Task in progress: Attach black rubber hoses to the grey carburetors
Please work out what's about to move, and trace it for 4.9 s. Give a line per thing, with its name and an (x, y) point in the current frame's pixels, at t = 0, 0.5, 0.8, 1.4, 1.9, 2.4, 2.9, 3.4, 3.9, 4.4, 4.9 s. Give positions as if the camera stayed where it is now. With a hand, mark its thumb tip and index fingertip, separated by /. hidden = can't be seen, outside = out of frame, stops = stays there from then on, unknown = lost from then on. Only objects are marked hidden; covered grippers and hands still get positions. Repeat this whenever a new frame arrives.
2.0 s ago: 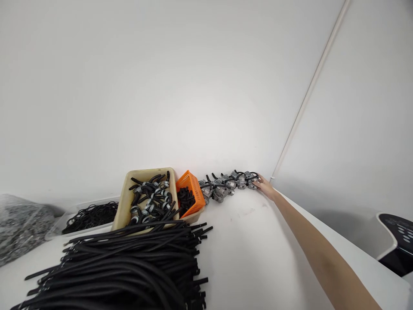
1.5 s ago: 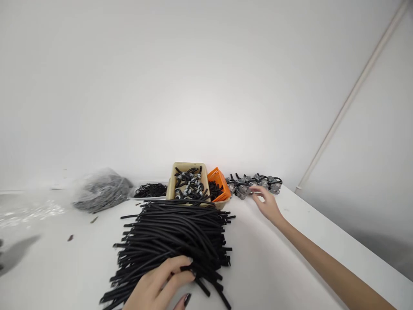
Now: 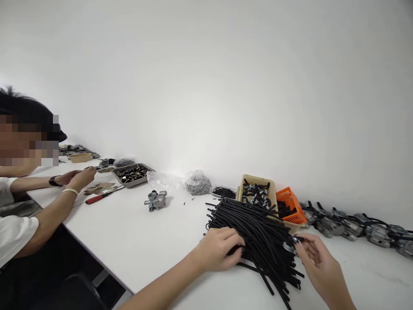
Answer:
grey metal carburetor: (156, 201) (157, 201) (158, 199) (163, 212) (262, 294) (271, 279) (266, 276) stops
metal cap with black rubber elbow: (292, 245) (292, 249) (291, 251) (289, 249) (289, 253) (292, 251) (280, 261) (282, 265) (286, 266) (285, 264) (283, 264)
left hand: (236, 249)/(240, 246) (151, 208)/(148, 202) (153, 203)/(151, 196) (155, 215)/(154, 218) (265, 281)/(254, 280) outside/(278, 262) (271, 286)/(274, 266) (269, 284)/(275, 267) (270, 282)/(274, 266) stops
right hand: (295, 238)/(296, 236) (295, 255)/(294, 244) (292, 253)/(290, 244) (290, 252)/(284, 243) (293, 251)/(288, 242) (297, 250)/(297, 243) (281, 259)/(276, 250) (282, 270)/(279, 259) (281, 269)/(282, 264) (281, 267)/(282, 262) (279, 268)/(279, 262)

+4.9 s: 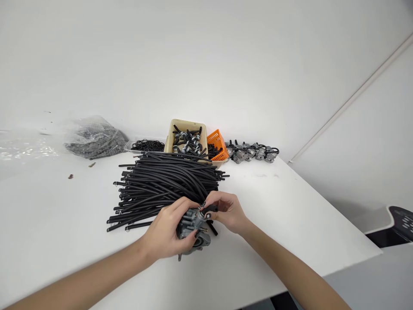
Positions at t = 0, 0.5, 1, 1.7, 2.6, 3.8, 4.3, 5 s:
right hand: (204, 215)/(204, 209) (206, 211)/(201, 211) (201, 218)/(203, 209) (204, 220)/(198, 209) (209, 221)/(198, 216) (211, 211)/(200, 209) stops

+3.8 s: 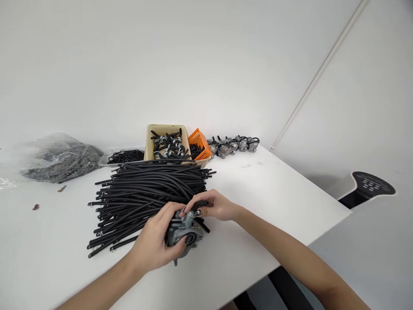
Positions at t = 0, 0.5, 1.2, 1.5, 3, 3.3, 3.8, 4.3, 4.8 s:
right hand: (196, 212)/(185, 212) (195, 213)/(185, 214) (190, 215)/(184, 213) (189, 219)/(186, 214) (195, 215)/(185, 215) (193, 217)/(190, 210) (195, 216)/(193, 210) stops

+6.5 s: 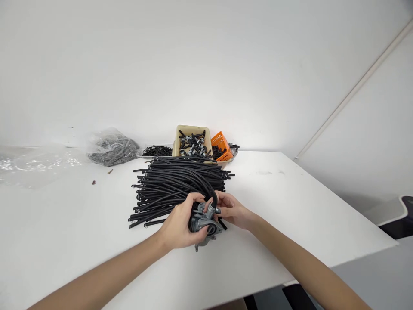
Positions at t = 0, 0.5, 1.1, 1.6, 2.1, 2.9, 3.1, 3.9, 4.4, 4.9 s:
grey metal carburetor: (205, 223) (205, 223) (204, 224) (205, 224) (199, 221) (187, 215) (188, 215) (178, 201) (179, 204) (174, 200)
metal cap with black rubber elbow: (214, 202) (214, 201) (214, 202) (215, 199) (204, 200) (191, 190) (191, 188) (176, 177) (174, 177) (171, 167)
left hand: (205, 226)/(203, 199) (205, 225)/(203, 199) (204, 227)/(203, 201) (204, 225)/(203, 200) (201, 220)/(193, 196) (188, 210)/(179, 188) (188, 209)/(178, 188) (174, 195)/(163, 179) (145, 193)/(172, 171) (156, 189)/(174, 177)
right hand: (217, 211)/(213, 206) (210, 215)/(206, 209) (212, 213)/(205, 210) (217, 202)/(206, 187) (207, 193)/(217, 191) (191, 186)/(190, 180) (193, 189)/(189, 183) (176, 213)/(183, 174) (174, 218)/(183, 187) (181, 202)/(181, 175)

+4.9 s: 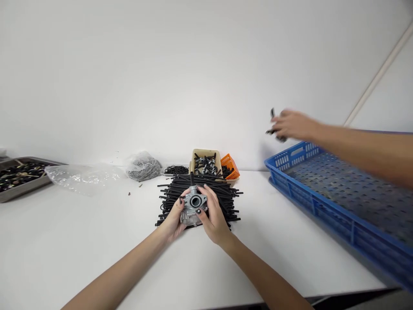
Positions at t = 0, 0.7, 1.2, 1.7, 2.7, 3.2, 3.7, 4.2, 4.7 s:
grey metal carburetor: (194, 207) (167, 185) (149, 179) (148, 179) (171, 143) (170, 145) (172, 147) stops
metal cap with black rubber elbow: (192, 182) (156, 164) (136, 161) (136, 161) (156, 110) (155, 111) (159, 113) (159, 114) (161, 117)
long black rubber hose: hidden hidden hidden (203, 161) (240, 141) (237, 138) (266, 130) (239, 140) (244, 157)
left hand: (183, 197)/(192, 190) (157, 177)/(166, 178) (139, 172)/(150, 172) (140, 173)/(148, 172) (171, 130)/(163, 129) (166, 130)/(160, 130) (172, 132)/(164, 132) stops
right hand: (199, 208)/(200, 188) (206, 196)/(204, 194) (191, 181)/(188, 179) (202, 159)/(200, 156) (251, 128)/(253, 125) (236, 141)/(237, 133) (248, 129)/(246, 133) (233, 134)/(232, 141) (197, 151)/(200, 157)

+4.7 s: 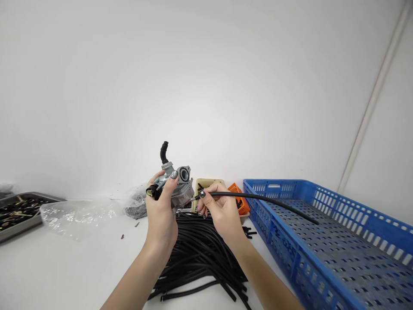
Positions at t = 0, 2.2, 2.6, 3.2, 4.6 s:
grey metal carburetor: (176, 186) (186, 195) (189, 206) (183, 186) (185, 188)
metal cap with black rubber elbow: (164, 155) (188, 160) (191, 167) (183, 158) (187, 163)
long black rubber hose: (256, 197) (197, 179) (201, 192) stops
left hand: (177, 173)/(167, 171) (168, 171)/(185, 182) (177, 175)/(192, 186) (184, 175)/(175, 168) (190, 178)/(179, 172)
right hand: (201, 190)/(204, 196) (197, 203)/(197, 173) (200, 221)/(194, 177) (215, 179)/(210, 180) (204, 196)/(202, 194)

